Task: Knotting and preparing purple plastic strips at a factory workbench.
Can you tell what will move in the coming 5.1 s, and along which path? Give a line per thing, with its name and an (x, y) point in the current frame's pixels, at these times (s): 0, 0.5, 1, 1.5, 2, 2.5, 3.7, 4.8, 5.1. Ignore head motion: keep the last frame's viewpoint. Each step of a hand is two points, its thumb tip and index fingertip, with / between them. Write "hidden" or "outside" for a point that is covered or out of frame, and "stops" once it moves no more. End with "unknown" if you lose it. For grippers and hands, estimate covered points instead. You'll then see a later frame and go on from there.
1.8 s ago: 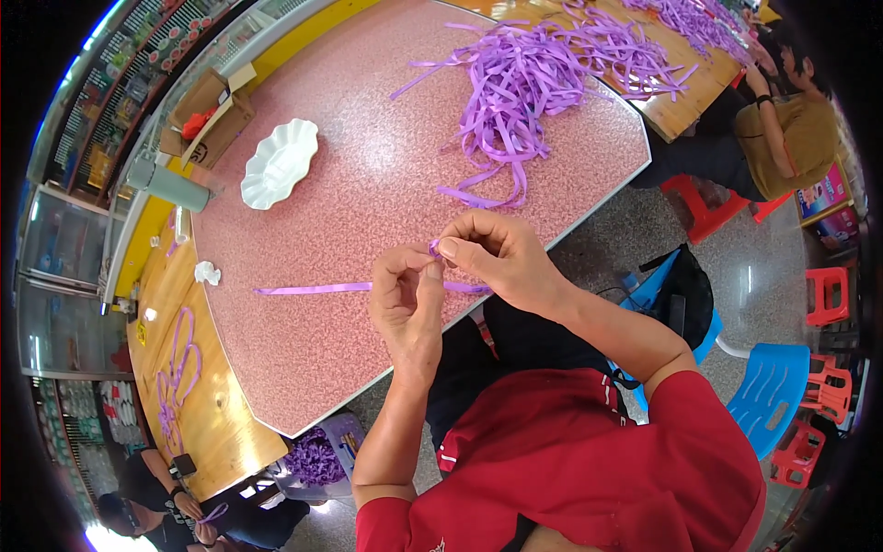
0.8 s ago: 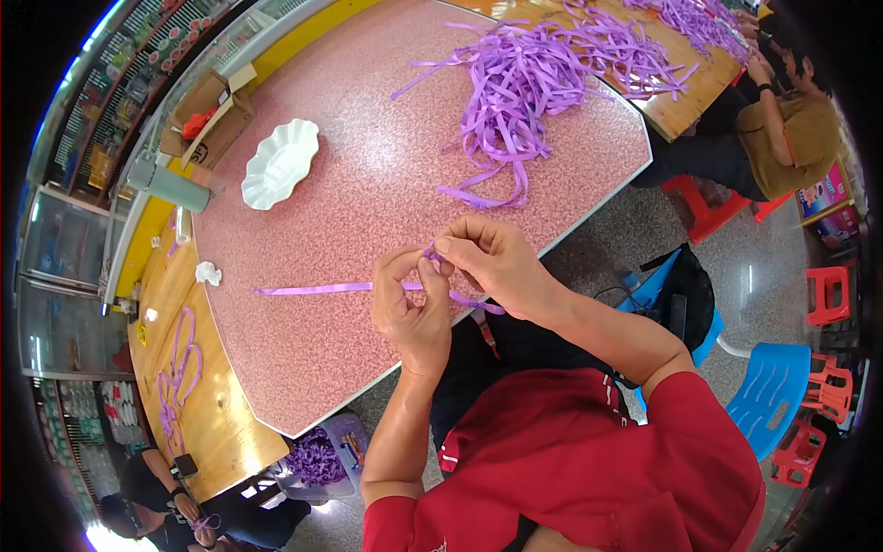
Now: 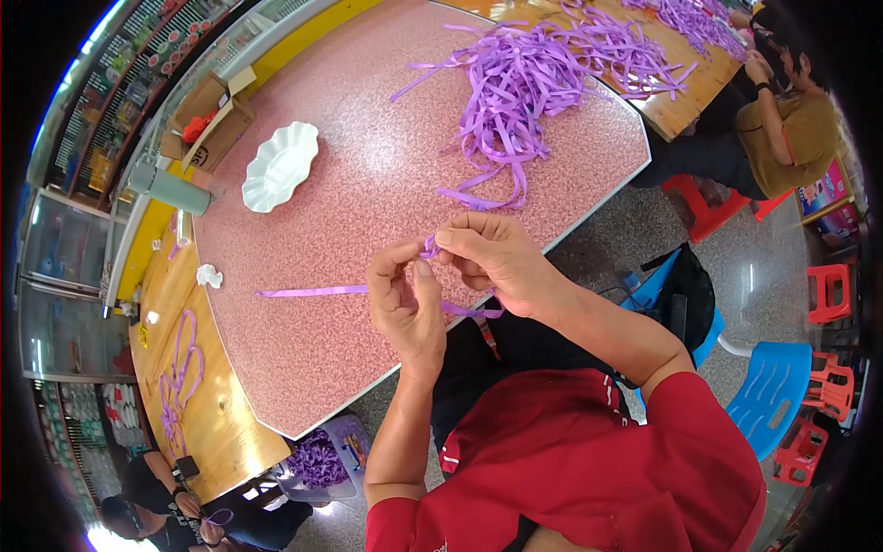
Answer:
purple plastic strip: (453, 308) (448, 304) (435, 299) (450, 294) (457, 292) stops
left hand: (422, 265)/(413, 247) (432, 263)/(424, 249) (421, 257)/(421, 257) (438, 263)/(435, 258) (446, 267)/(441, 259) (451, 265)/(447, 259) (452, 267)/(448, 260) (453, 273)/(451, 253) (439, 285)/(436, 277)
right hand: (444, 231)/(442, 248) (444, 240)/(439, 248) (448, 264)/(440, 255) (462, 262)/(460, 252) (472, 265)/(462, 253) (474, 261)/(464, 250) (475, 258)/(467, 248) (476, 269)/(473, 257) (471, 262)/(472, 256)

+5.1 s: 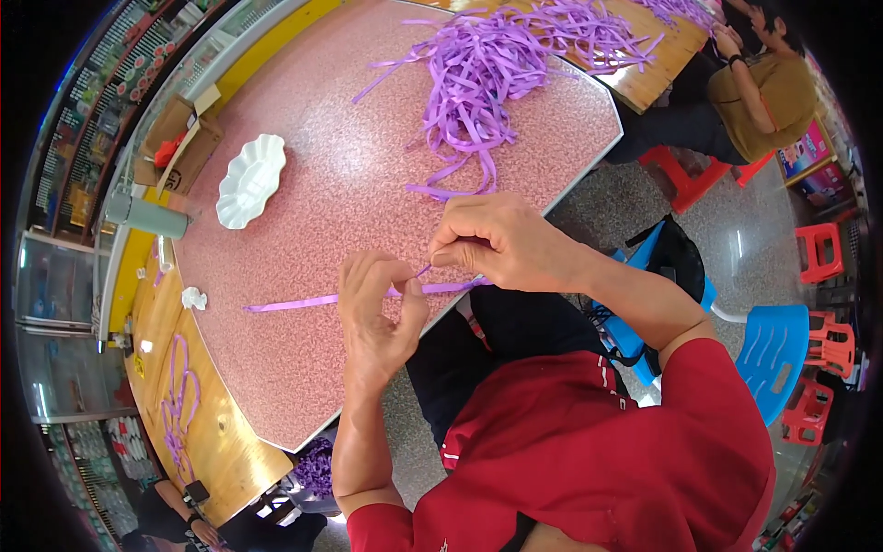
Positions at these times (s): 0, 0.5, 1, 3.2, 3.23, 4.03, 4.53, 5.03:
purple plastic strip: (435, 288) (469, 280) (348, 310) (456, 243) (450, 243) (496, 263) (505, 244) (415, 178)
left hand: (415, 284)/(410, 276) (466, 286)/(457, 271) (439, 275)/(443, 269) (452, 350)/(474, 315) (498, 346)/(515, 300) (488, 260)/(490, 190) (437, 263)/(444, 198) (201, 286)/(212, 245)
right hand: (444, 257)/(444, 250) (453, 220)/(448, 219) (468, 268)/(445, 251) (537, 213)/(522, 197) (535, 220)/(520, 205) (533, 268)/(515, 251) (578, 223)/(555, 205) (664, 118)/(652, 99)

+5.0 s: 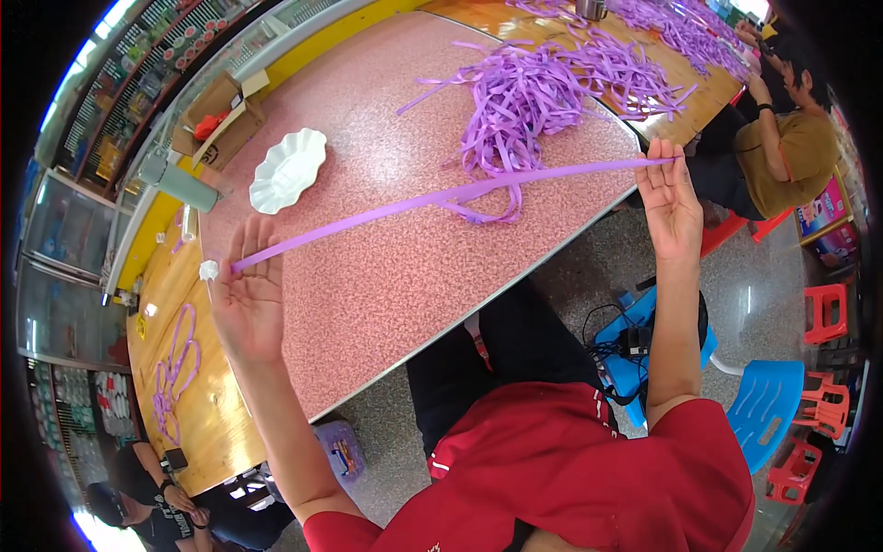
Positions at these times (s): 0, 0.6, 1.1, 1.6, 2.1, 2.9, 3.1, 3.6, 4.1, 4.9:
purple plastic strip: (448, 195) (388, 256) (397, 271) (403, 262) (393, 268) (374, 268) (369, 268) (375, 269) (385, 270) (400, 257)
left hand: (226, 259)/(243, 224) (326, 251)/(352, 232) (437, 288)/(432, 306) (426, 282)/(421, 271) (436, 286)/(431, 274) (443, 278)/(437, 269) (440, 276)/(433, 269) (439, 279)/(437, 271) (445, 282)/(440, 277) (429, 274)/(431, 264)
right hand: (684, 168)/(675, 148) (617, 167)/(599, 149) (431, 284)/(422, 266) (466, 263)/(451, 252) (459, 268)/(450, 259) (458, 258)/(451, 253) (456, 265)/(448, 256) (459, 268)/(450, 255) (459, 276)/(449, 266) (458, 270)/(443, 255)

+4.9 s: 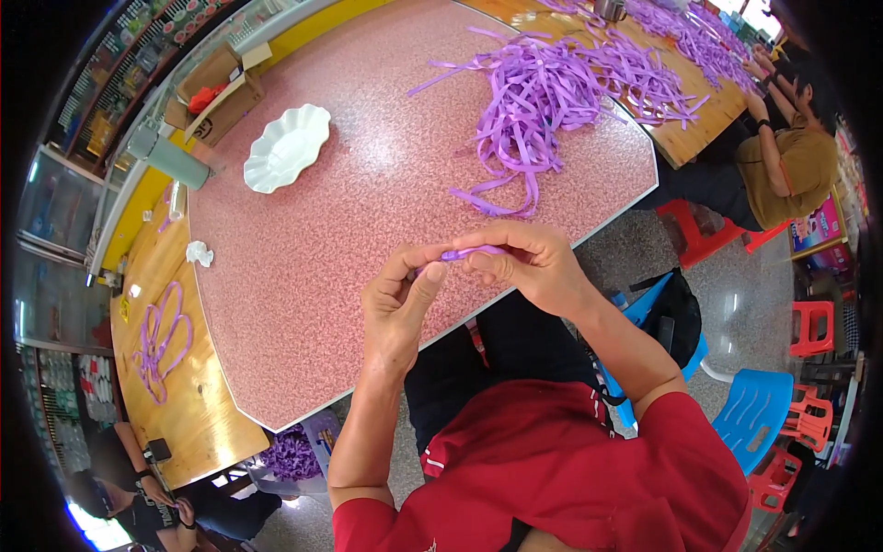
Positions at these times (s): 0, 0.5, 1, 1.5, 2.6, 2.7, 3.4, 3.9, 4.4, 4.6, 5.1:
purple plastic strip: (462, 254) (327, 288) (164, 322) (154, 339) hidden hidden hidden hidden hidden hidden hidden
purple plastic strip: hidden hidden (525, 169) (505, 240) (462, 281) (462, 290) (442, 292) (443, 286) (455, 282) (457, 285) (464, 280)
left hand: (443, 266)/(445, 256) (240, 300)/(241, 296) (187, 309)/(166, 296) (503, 258)/(483, 204) (422, 295)/(428, 293) (426, 298)/(432, 295) (398, 295)/(404, 299) (401, 297)/(410, 304) (412, 296)/(416, 286) (427, 306)/(422, 283) (411, 298)/(407, 295)
right hand: (475, 264)/(459, 247) (551, 152)/(547, 147) (529, 164)/(532, 154) (513, 204)/(506, 205) (497, 231)/(496, 184) (481, 246)/(475, 198) (434, 304)/(421, 285) (440, 303)/(424, 283) (442, 298)/(436, 284) (442, 298)/(439, 286) (445, 293)/(444, 282)

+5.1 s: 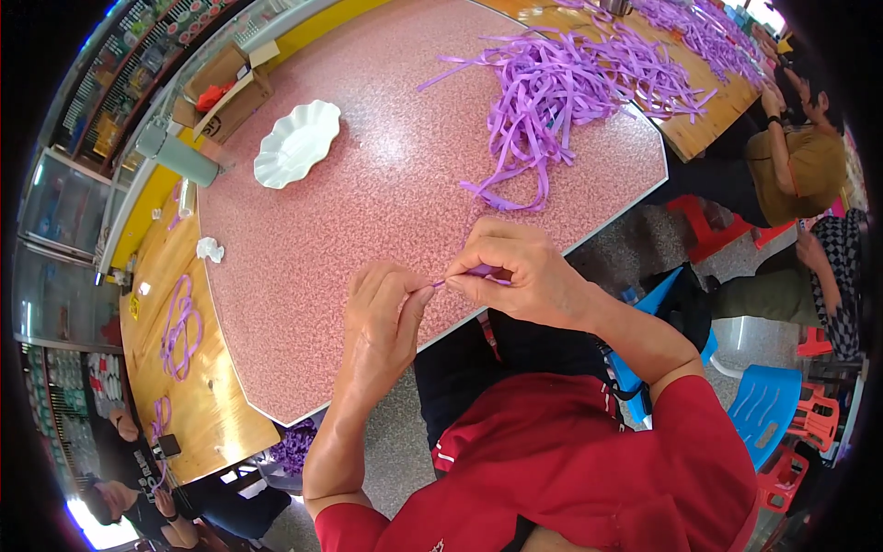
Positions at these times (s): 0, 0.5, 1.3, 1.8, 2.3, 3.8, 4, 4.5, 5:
purple plastic strip: (477, 272) (478, 272) (490, 227) (436, 269) hidden (464, 273) (466, 271) (439, 272) (444, 265)
left hand: (425, 290)/(421, 287) (409, 308)/(416, 311) (435, 299)/(439, 288) (428, 287)/(420, 283) (435, 284)/(432, 282) (433, 277)/(426, 271) (431, 276)/(426, 273) (439, 279)/(431, 273) (438, 278)/(432, 264)
right hand: (459, 284)/(457, 273) (457, 295)/(459, 287) (446, 275)/(448, 285) (445, 273)/(441, 275) (454, 289)/(459, 281) (447, 275)/(452, 269) (447, 275)/(453, 267) (445, 277)/(445, 278) (450, 263)/(447, 268)

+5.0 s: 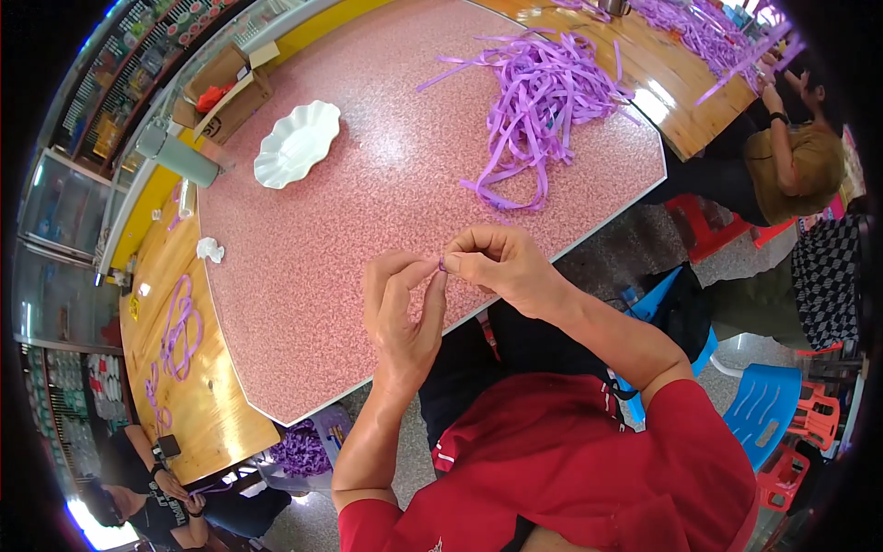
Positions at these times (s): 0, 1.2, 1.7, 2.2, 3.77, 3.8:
purple plastic strip: (443, 265) (442, 279) (444, 274) (480, 255) (531, 210) (530, 209)
left hand: (437, 278)/(430, 264) (439, 290)/(427, 281) (442, 285)/(433, 274) (425, 274)/(421, 267) (411, 291)/(408, 293) (411, 292)/(408, 293)
right hand: (449, 263)/(445, 268) (458, 285)/(445, 274) (456, 278)/(451, 273) (448, 271)/(446, 265) (453, 278)/(459, 269) (453, 277)/(459, 269)

